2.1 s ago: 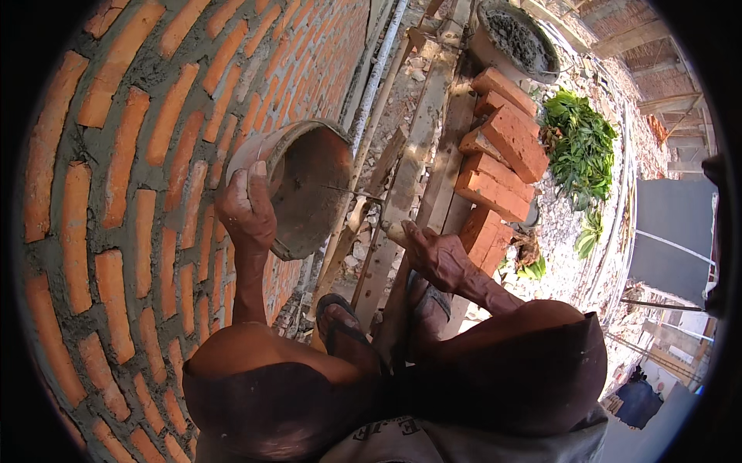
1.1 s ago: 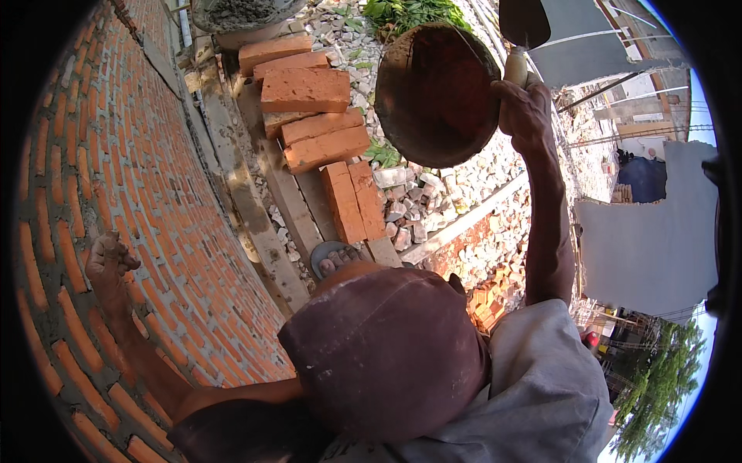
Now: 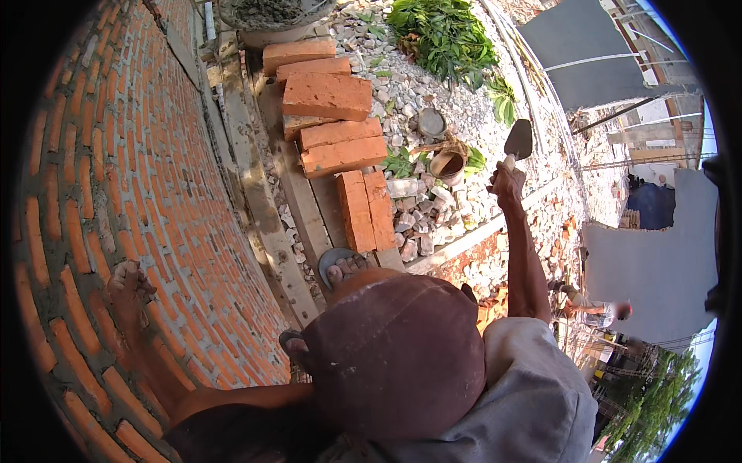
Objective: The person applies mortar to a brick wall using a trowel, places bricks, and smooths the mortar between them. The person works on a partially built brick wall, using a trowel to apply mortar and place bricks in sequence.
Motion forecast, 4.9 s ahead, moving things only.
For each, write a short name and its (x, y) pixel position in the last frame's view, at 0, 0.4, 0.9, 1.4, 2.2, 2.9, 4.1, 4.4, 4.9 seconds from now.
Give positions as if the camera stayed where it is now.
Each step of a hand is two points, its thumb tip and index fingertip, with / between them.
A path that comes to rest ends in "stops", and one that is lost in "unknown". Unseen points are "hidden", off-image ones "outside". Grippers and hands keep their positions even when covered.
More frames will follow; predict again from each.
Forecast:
wooden-handled trowel: (518, 141) (221, 149) (186, 200) (167, 308) (156, 348) (249, 412) (279, 425) (271, 431) (298, 426)
bucket of mortar: (274, 14) (274, 14) (274, 14) (279, 8) (254, 27) (198, 207) (265, 236) (282, 232) (290, 227)
left hand: (128, 263)/(139, 268) (234, 236)/(255, 231) (219, 270)/(230, 261) (219, 357)/(218, 348) outside outside/(344, 449) outside/(368, 456) outside/(356, 461) outside/(376, 452)
right hand: (498, 163)/(498, 169) (282, 208)/(280, 192) (301, 99)/(308, 96) outside outside/(283, 9) (180, 165)/(228, 169) (230, 226)/(251, 222) (247, 210)/(273, 208) (284, 186)/(296, 183)

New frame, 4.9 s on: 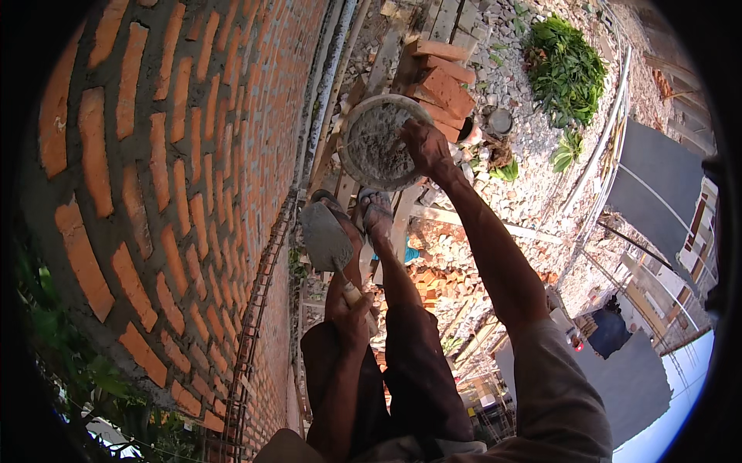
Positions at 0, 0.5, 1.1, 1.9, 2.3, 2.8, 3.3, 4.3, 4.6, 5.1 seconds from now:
wooden-handled trowel: (327, 240) (392, 245) (470, 277) (470, 155) (436, 71) (462, 203) (468, 342) (488, 302) (547, 281) (545, 307)
red brick: (449, 93) (449, 93) (449, 93) (449, 93) (441, 93) (470, 205) (455, 367) (356, 336) (95, 305) (82, 133)
left hand: (368, 296)/(353, 277) (406, 330)/(391, 316) (266, 366)/(266, 357) (342, 216)/(339, 219) (330, 204)/(328, 201) (313, 288)/(312, 276) (289, 442)/(294, 415) (386, 376)/(361, 321) unknown
right hand: (407, 133)/(410, 133) (388, 299)/(379, 302) (458, 311)/(465, 320) (441, 170)/(442, 170) (453, 105)/(465, 93) (452, 220)/(464, 223) (447, 357)/(451, 360) (466, 391)/(464, 372) (517, 325)/(516, 328) (523, 349)/(531, 352)

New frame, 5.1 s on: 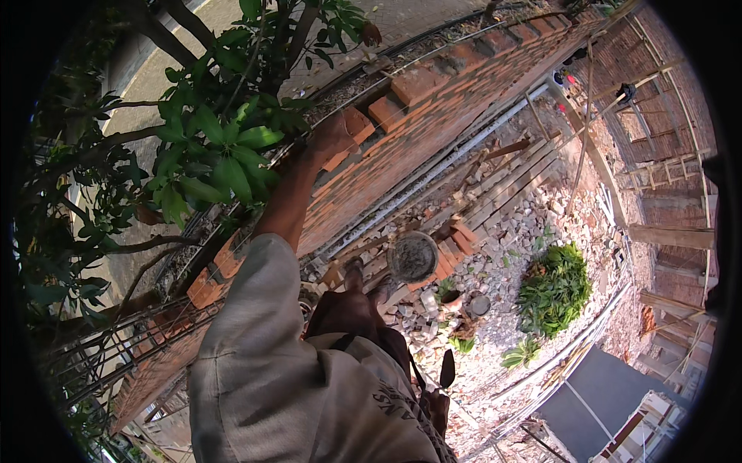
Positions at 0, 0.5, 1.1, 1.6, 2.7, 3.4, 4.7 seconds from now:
wooden-handled trowel: (448, 370) (439, 366) (442, 346) (449, 296) (113, 378) hidden hidden
red brick: (348, 135) (354, 141) (363, 141) (372, 135) hidden hidden hidden
left hand: (357, 147)/(345, 128) (355, 145)/(348, 130) (338, 155)/(338, 143) (323, 338)/(323, 337) (331, 367)/(343, 366) (340, 365)/(339, 370) (439, 462)/outside
right hand: (424, 392)/(427, 399) (422, 393)/(428, 387) (428, 374)/(434, 378) (450, 326)/(457, 324) (124, 360)/(114, 361) (108, 355)/(96, 348) (104, 329)/(92, 321)

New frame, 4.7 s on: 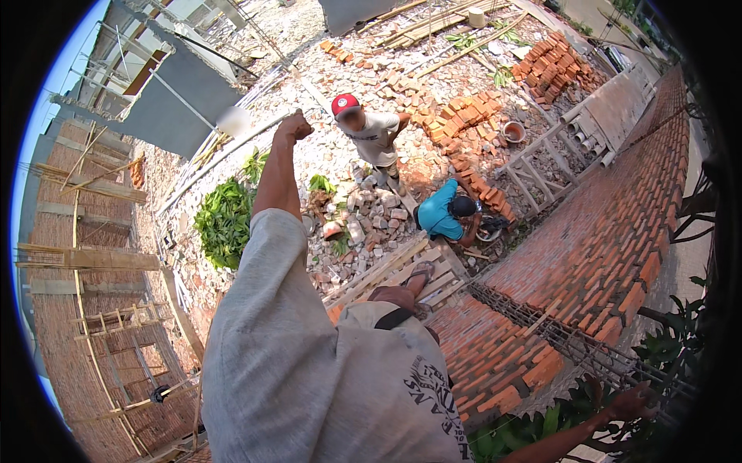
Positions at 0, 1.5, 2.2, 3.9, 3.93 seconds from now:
left hand: (313, 130)/(300, 117) (357, 241)/(353, 241) (298, 117)/(298, 120) (396, 235)/(401, 236) (401, 225)/(413, 226)
right hand: (649, 378)/(656, 384) (448, 369)/(453, 376) (453, 371)/(459, 379) stops

